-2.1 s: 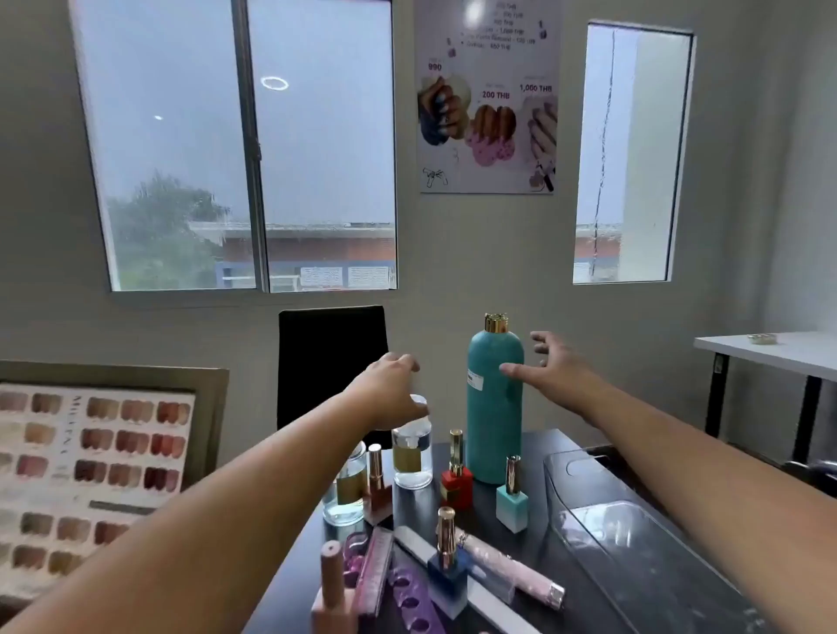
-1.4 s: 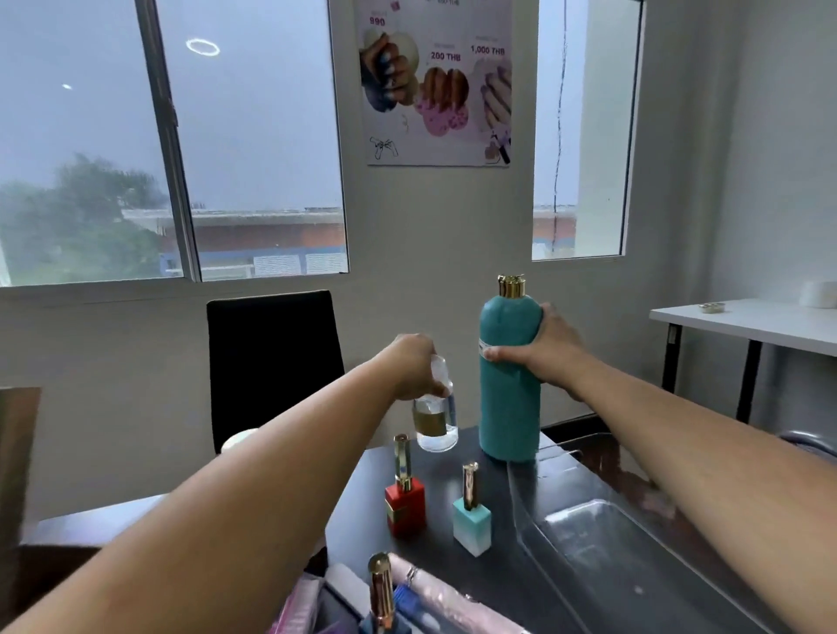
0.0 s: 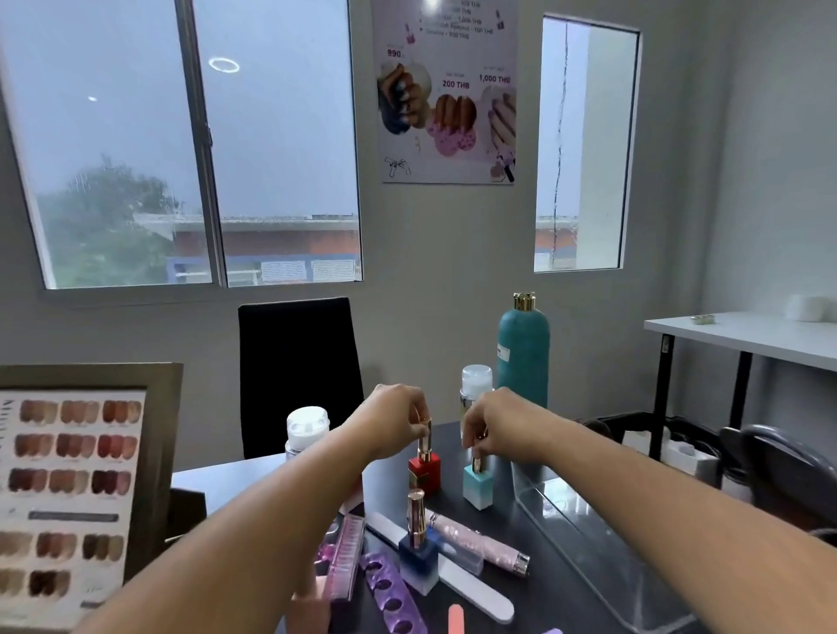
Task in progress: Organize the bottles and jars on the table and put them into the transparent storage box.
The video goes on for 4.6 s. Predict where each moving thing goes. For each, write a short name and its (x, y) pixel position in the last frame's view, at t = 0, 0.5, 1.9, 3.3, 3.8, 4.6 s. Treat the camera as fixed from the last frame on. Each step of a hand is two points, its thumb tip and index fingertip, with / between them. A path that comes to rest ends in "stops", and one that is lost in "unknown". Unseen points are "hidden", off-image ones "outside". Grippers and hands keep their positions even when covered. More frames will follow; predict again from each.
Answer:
pale blue pump bottle with gold label: (307, 434) (307, 434) (291, 473) (437, 417) stops
red nail polish bottle: (424, 467) (485, 425) hidden (500, 450) stops
mint nail polish bottle: (479, 481) (532, 426) (550, 452) stops
brown ombre nail polish bottle: hidden hidden (348, 485) (472, 443) (470, 450) (470, 450)
pink nail polish bottle: (309, 608) (309, 608) (309, 608) (309, 608) (309, 608) (316, 542)
navy nail polish bottle: (418, 552) (418, 552) (418, 552) (418, 552) (418, 552) (422, 523)
left hand: (427, 429)/(425, 421) (485, 387)/(480, 382) (322, 429)/(320, 400) (443, 395)/(439, 359) (377, 411)/(370, 392) (307, 485)/(313, 489)
right hand: (477, 445)/(467, 444) (531, 401)/(525, 400) (337, 448)/(350, 442) (468, 405)/(474, 402) (427, 426)/(428, 425) (428, 463)/(419, 457)

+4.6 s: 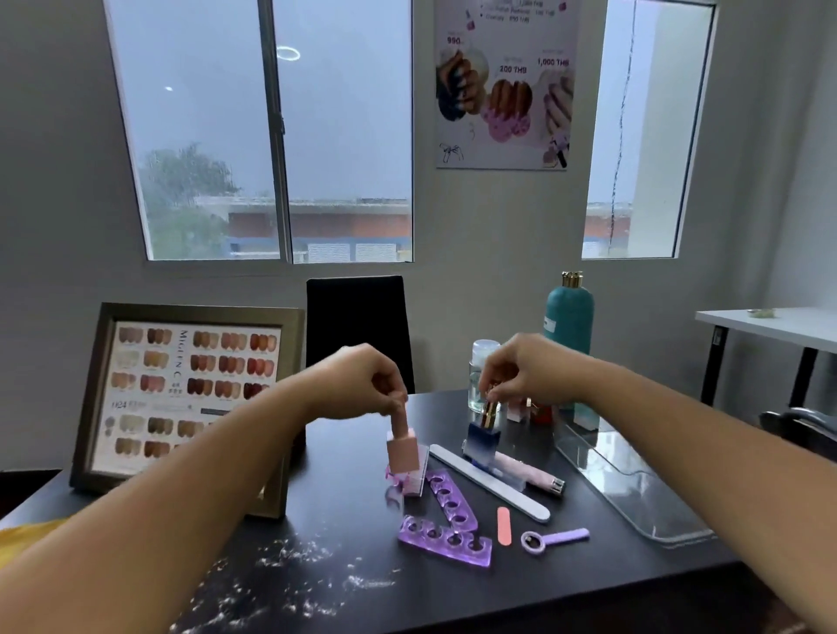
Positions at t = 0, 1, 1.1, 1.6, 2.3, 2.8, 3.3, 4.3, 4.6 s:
pink nail polish bottle: (402, 444) (491, 407) stops
navy nail polish bottle: (483, 437) (529, 415) (529, 414) (535, 410) stops
pink nail brush: (408, 477) (408, 477) (408, 477) (408, 477) (413, 458) (438, 395) (601, 382) (587, 432) (587, 432)
pink nail drill pen: (523, 471) (523, 471) (523, 471) (523, 471) (513, 463) (543, 404) (680, 434) (668, 474) (668, 474)
left hand: (395, 404)/(400, 406) (490, 379)/(492, 376) (492, 379)/(494, 373) (461, 370)/(450, 357) (434, 477)/(397, 465) (442, 420)/(422, 411) (590, 402)/(581, 390) (555, 399)/(541, 375) (468, 464)/(454, 435)
right hand: (487, 398)/(479, 394) (531, 384)/(520, 381) (532, 383)/(521, 380) (516, 375)/(507, 370) (502, 456)/(503, 456) (518, 396)/(531, 404) (647, 425)/(688, 429) (606, 404)/(610, 404) (522, 449)/(526, 447)

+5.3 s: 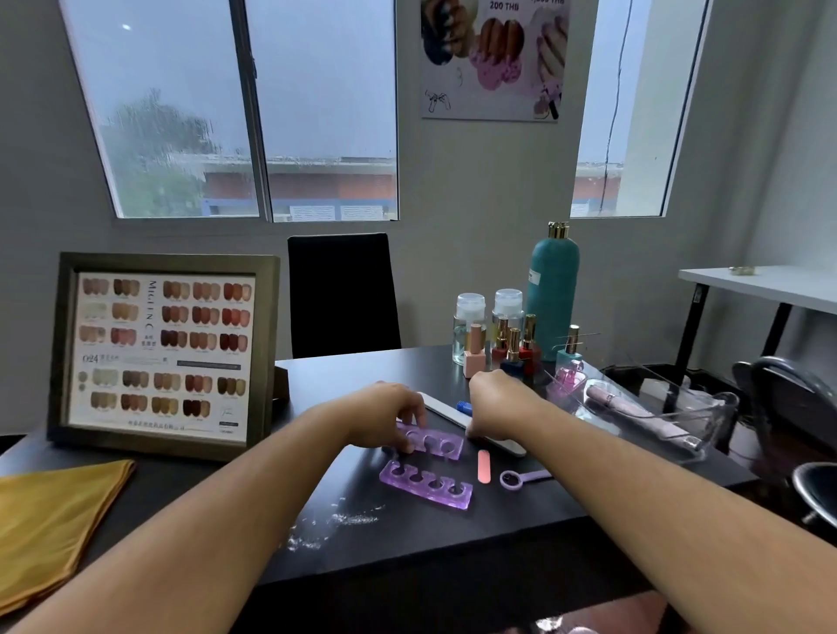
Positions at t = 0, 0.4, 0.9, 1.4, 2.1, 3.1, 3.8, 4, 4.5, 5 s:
long white nail file: (464, 421) (469, 424) (636, 335) (642, 357) (652, 394) stops
purple toe separator: (429, 441) (427, 419) (565, 347) (609, 412) (592, 428) (592, 428) (592, 428) (592, 428) (592, 428) hidden
purple toe separator: (426, 484) (426, 484) (426, 484) (426, 484) (426, 484) (449, 403) (604, 399) (605, 404) (611, 424) (611, 424)
small clear tube with blue cap: (466, 408) (466, 408) (466, 408) (466, 408) (466, 408) (496, 375) (617, 390) (610, 398) (602, 410) hidden
left hand: (409, 444)/(421, 425) (410, 421)/(411, 410) (551, 347)/(551, 338) (593, 404)/(596, 394) (520, 363)/(521, 356) (432, 412)/(429, 408) (580, 389)/(587, 388) (586, 394)/(594, 382) (583, 382)/(589, 371) (505, 413)/(508, 403)
right hand: (467, 422)/(476, 406) (464, 428)/(471, 414) (629, 339)/(635, 335) (659, 382)/(658, 380) (592, 355)/(593, 356) (502, 381)/(514, 385) (627, 406)/(641, 399) (620, 405)/(631, 398) (634, 396)/(627, 394) (561, 408)/(555, 406)

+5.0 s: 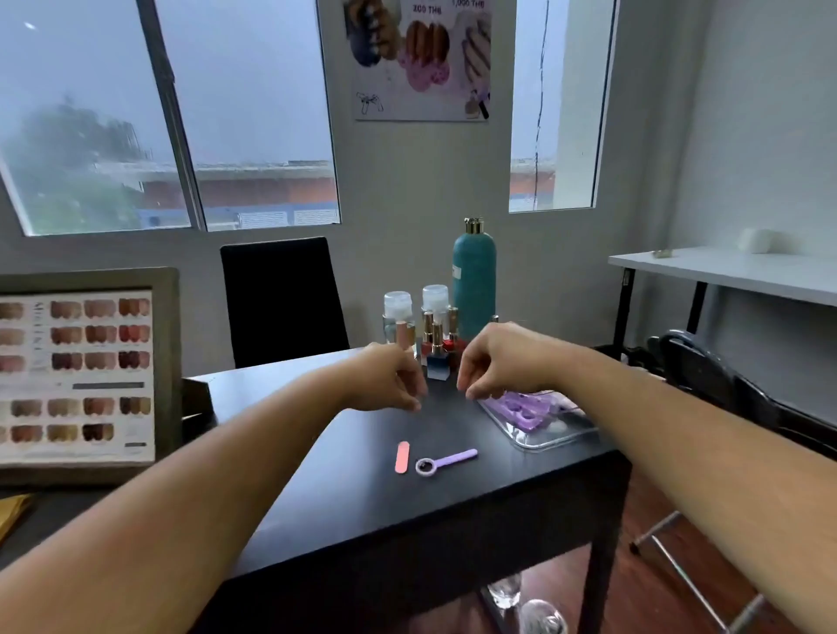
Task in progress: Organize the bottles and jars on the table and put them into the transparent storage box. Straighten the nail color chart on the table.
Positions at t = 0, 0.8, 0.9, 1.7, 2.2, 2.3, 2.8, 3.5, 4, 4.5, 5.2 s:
small coral nail file: (402, 456) (392, 438) (407, 392) (527, 422) (519, 420) (519, 420) hidden hidden hidden hidden hidden
lilac wand with ring head: (446, 460) (452, 414) (481, 372) (559, 419) (565, 436) (565, 436) hidden hidden hidden hidden hidden
left hand: (419, 406)/(423, 396) (382, 440)/(379, 436) (399, 398)/(394, 394) (517, 394)/(518, 392) (492, 357)/(495, 356) (470, 349)/(474, 349) (231, 371)/(237, 366) outside outside outside outside
right hand: (468, 395)/(462, 394) (462, 420)/(461, 417) (491, 381)/(490, 376) (555, 402)/(546, 400) (537, 361)/(531, 362) (524, 354)/(520, 356) (354, 375)/(347, 376) (156, 416)/(169, 400) (165, 415)/(169, 405) (204, 381)/(201, 377) (209, 392)/(189, 389)

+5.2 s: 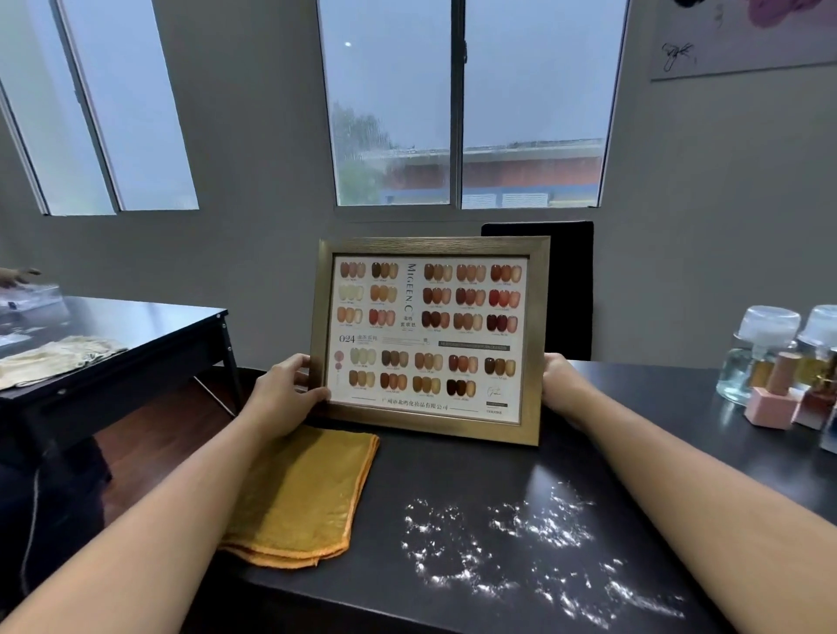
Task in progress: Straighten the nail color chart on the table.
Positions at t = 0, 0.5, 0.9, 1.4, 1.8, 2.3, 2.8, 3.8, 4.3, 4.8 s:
yellow cloth: (301, 494) (301, 494) (301, 494) (301, 494) (301, 494) (301, 494) (301, 494) (301, 494) (301, 494) (284, 491)
left hand: (328, 389)/(320, 362) (348, 373)/(351, 345) (334, 375)/(335, 348) (323, 385)/(321, 356) (330, 388)/(321, 359) (324, 395)/(319, 362) (321, 392)/(316, 355) (314, 375)/(303, 337) (280, 426)/(272, 401) (285, 440)/(272, 443)
right hand: (514, 379)/(503, 373) (533, 383)/(524, 378) (516, 367)/(508, 366) (528, 362)/(520, 355) (545, 395)/(541, 390) (541, 403)/(541, 398) (539, 399)/(538, 397) (558, 354)/(569, 347) (360, 436)/(377, 421) (336, 463)/(345, 446)

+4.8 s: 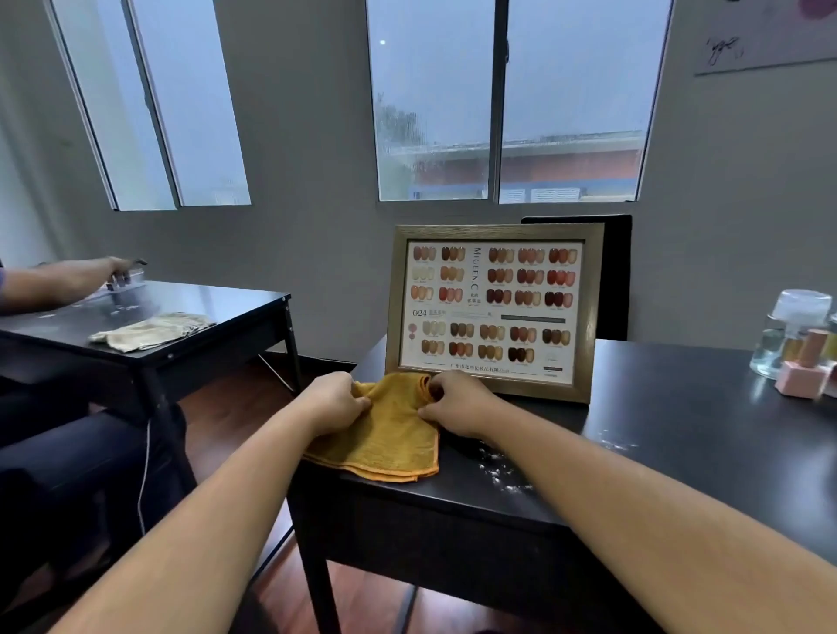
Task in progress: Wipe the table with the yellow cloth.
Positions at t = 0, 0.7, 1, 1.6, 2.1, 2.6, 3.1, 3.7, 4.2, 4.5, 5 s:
yellow cloth: (379, 426) (690, 456) (681, 483) (659, 471) (669, 475) (561, 456) (507, 468) (538, 470) (459, 465) (554, 461) (498, 461)
left hand: (370, 392)/(359, 395) (627, 405)/(604, 397) (556, 399)/(546, 395) (444, 413)/(435, 406) (447, 415)/(436, 406) (440, 410)/(435, 404) (397, 402)/(402, 403) (406, 410)/(403, 402) (384, 399)/(392, 397) (389, 398)/(396, 400) (391, 402)/(397, 401)
right hand: (416, 409)/(421, 399) (711, 415)/(711, 416) (651, 448)/(657, 414) (595, 453)/(605, 420) (604, 463)/(607, 426) (518, 459)/(517, 448) (462, 437)/(457, 425) (482, 465)/(484, 420) (412, 468)/(406, 427) (527, 460)/(508, 416) (441, 460)/(458, 410)

